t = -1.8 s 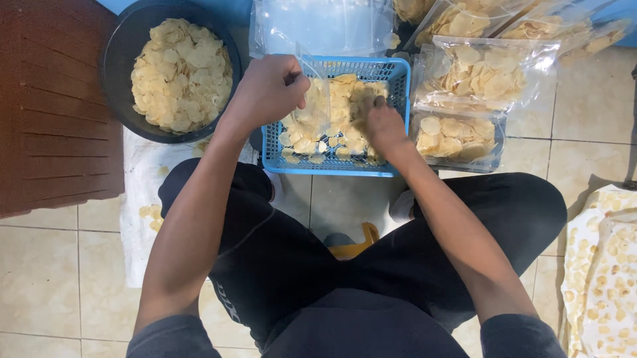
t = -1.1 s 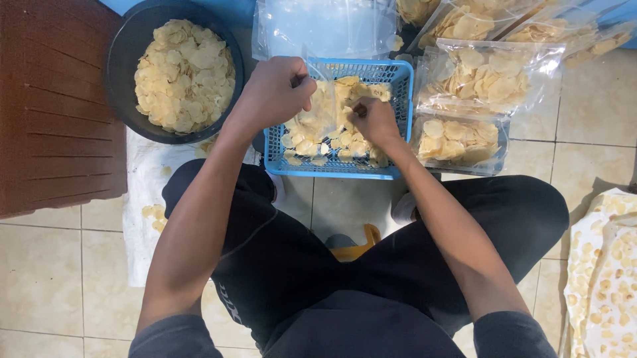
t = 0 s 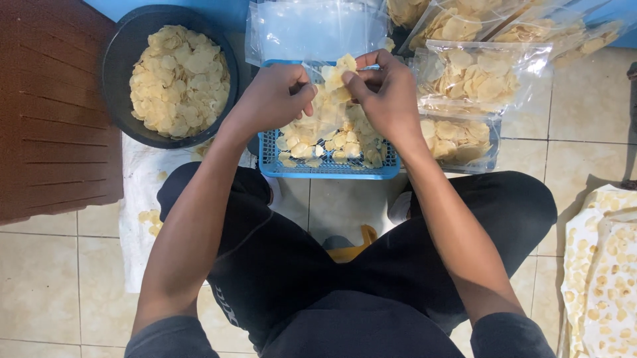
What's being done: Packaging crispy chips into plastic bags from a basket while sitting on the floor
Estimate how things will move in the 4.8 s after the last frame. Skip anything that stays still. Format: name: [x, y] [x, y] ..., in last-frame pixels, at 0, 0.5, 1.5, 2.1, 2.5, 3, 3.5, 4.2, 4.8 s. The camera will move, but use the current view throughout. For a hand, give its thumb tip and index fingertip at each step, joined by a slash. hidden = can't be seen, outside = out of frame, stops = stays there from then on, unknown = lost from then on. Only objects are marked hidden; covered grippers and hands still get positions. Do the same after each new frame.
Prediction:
handful of pale yellow chips: [340, 76] [325, 84] hidden hidden hidden hidden hidden hidden hidden
handful of pale yellow chips: hidden hidden hidden hidden [352, 100] [332, 78] hidden hidden hidden
left hand: [316, 87]/[308, 102] [313, 90]/[307, 106] [301, 86]/[289, 105] [304, 87]/[306, 103] [303, 87]/[305, 101] [311, 89]/[300, 105] [311, 93]/[311, 105] [304, 86]/[305, 104] [305, 87]/[302, 103]
right hand: [345, 75]/[354, 71] [337, 79]/[333, 75] [356, 119]/[368, 90] [349, 120]/[350, 112] [356, 98]/[355, 95] [339, 72]/[344, 74] [340, 84]/[325, 74] [350, 136]/[351, 124] [349, 140]/[348, 128]

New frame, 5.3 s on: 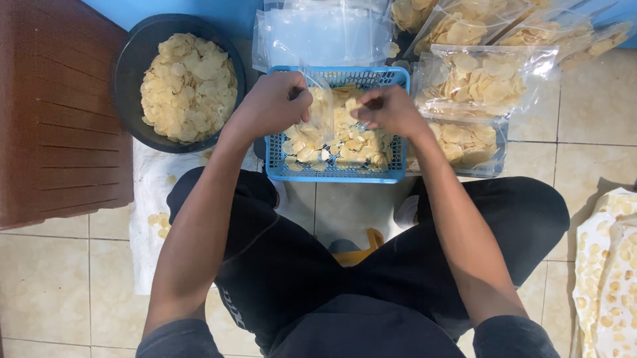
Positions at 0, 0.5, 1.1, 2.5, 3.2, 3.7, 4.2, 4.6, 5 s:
clear plastic zip bag with chips: [316, 108] [325, 112] [319, 110] [291, 99] [307, 100] [305, 100] [306, 100] [316, 101] [305, 98]
handful of pale yellow chips: [355, 108] [339, 90] hidden hidden hidden hidden hidden hidden hidden
handful of pale yellow chips: hidden hidden hidden [344, 101] [338, 73] [308, 81] [310, 93] [324, 80] hidden
left hand: [310, 92]/[310, 107] [319, 96]/[313, 110] [313, 93]/[307, 107] [278, 74]/[281, 99] [300, 84]/[301, 99] [297, 86]/[302, 101] [298, 83]/[303, 100] [309, 86]/[311, 103] [290, 86]/[293, 102]
right hand: [357, 115]/[358, 107] [341, 89]/[341, 89] [375, 78]/[368, 81] [355, 99]/[354, 95] [347, 71]/[346, 66] [321, 80]/[321, 78] [314, 88]/[314, 79] [326, 79]/[325, 65] [338, 60]/[331, 52]

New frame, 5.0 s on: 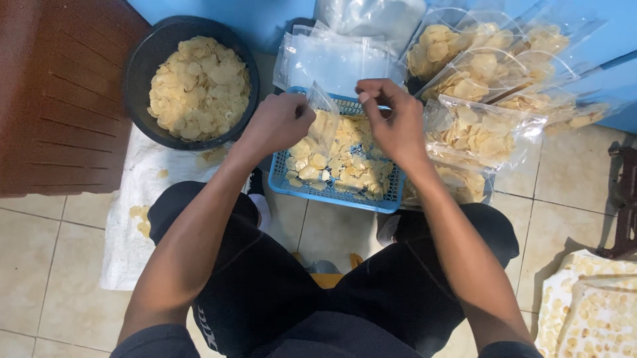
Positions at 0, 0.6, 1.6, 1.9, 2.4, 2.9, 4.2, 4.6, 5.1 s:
clear plastic zip bag with chips: [320, 122] [308, 113] [304, 106] [301, 94] [313, 108] [328, 128] stops
left hand: [310, 109]/[309, 124] [297, 92]/[299, 115] [291, 83]/[290, 103] [283, 75]/[283, 96] [304, 87]/[294, 107] [315, 111]/[313, 128] [323, 112]/[319, 127] stops
right hand: [363, 96]/[357, 88] [360, 114]/[362, 107] [315, 170]/[310, 152] [310, 161]/[315, 136] [366, 151]/[350, 143] [383, 127]/[375, 123] [369, 129]/[379, 131] [361, 150]/[355, 138] [366, 139]/[362, 130]

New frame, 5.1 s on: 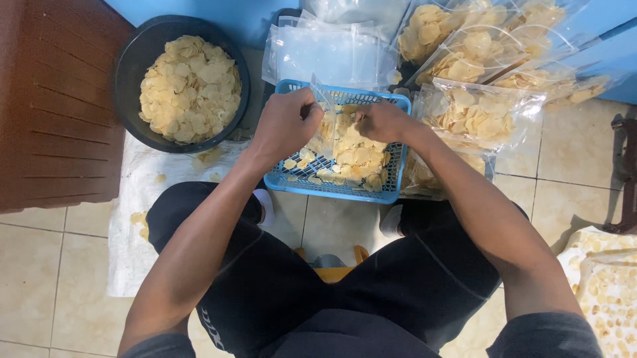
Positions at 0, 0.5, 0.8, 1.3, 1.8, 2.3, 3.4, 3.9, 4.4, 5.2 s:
handful of pale yellow chips: [357, 122] [365, 84] [349, 101] [353, 103] [346, 107] hidden hidden hidden hidden hidden
right hand: [359, 129]/[355, 120] [372, 84]/[374, 87] [358, 102]/[358, 98] [357, 103]/[354, 95] [347, 104]/[346, 102] [348, 104]/[344, 104] [368, 142]/[373, 132] [359, 130]/[363, 126] [355, 144]/[350, 126] [341, 139]/[336, 124]

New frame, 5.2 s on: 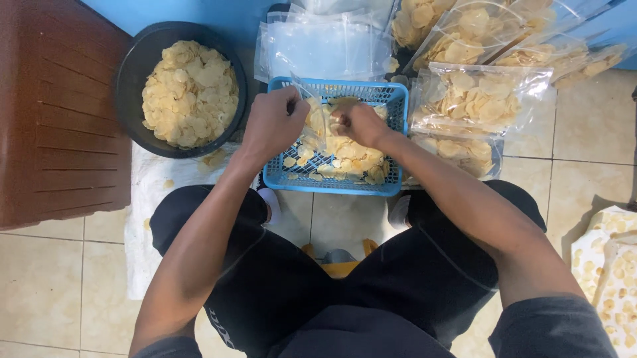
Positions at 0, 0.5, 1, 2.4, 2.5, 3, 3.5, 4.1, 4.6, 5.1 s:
clear plastic zip bag with chips: [313, 115] [313, 118] [312, 119] [315, 121] [315, 119] [315, 114] [296, 99] [300, 108] [308, 112] [307, 112]
handful of pale yellow chips: hidden hidden [357, 120] [340, 82] [337, 86] [327, 106] hidden hidden hidden hidden
left hand: [300, 101]/[300, 118] [299, 101]/[298, 118] [299, 103]/[299, 118] [309, 102]/[300, 117] [310, 101]/[301, 116] [307, 100]/[299, 117] [279, 82]/[276, 104] [289, 90]/[283, 108] [298, 98]/[291, 114] [298, 98]/[290, 115]
right hand: [338, 133]/[333, 118] [343, 122]/[344, 109] [368, 136]/[368, 126] [335, 84]/[344, 75] [330, 88]/[338, 80] [325, 97]/[315, 88] [356, 146]/[359, 136] [353, 133]/[347, 123] [348, 147]/[345, 145] [356, 148]/[339, 135]

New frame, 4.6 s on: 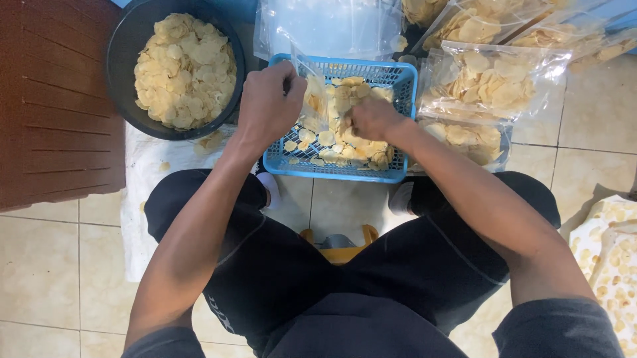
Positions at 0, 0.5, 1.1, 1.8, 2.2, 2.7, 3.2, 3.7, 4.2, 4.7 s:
clear plastic zip bag with chips: [312, 92] [311, 93] [311, 93] [315, 97] [319, 96] [306, 88] [296, 82] [295, 78] [295, 79] [312, 98]
handful of pale yellow chips: hidden hidden [348, 124] [327, 76] [328, 77] hidden hidden hidden hidden hidden
handful of pale yellow chips: hidden hidden hidden hidden hidden hidden hidden hidden [312, 136] [342, 39]
left hand: [302, 77]/[294, 94] [302, 78]/[293, 95] [304, 79]/[293, 97] [310, 80]/[305, 98] [311, 81]/[303, 100] [293, 68]/[285, 88] [281, 60]/[276, 82] [279, 55]/[274, 79] [278, 56]/[272, 80] [304, 75]/[293, 91]
right hand: [353, 131]/[349, 129] [361, 133]/[343, 119] [357, 134]/[349, 132] [325, 75]/[329, 71] [328, 80]/[329, 67] [348, 93]/[345, 99] [344, 133]/[340, 134] [343, 116]/[334, 111] [329, 134]/[305, 131] [349, 44]/[351, 43]

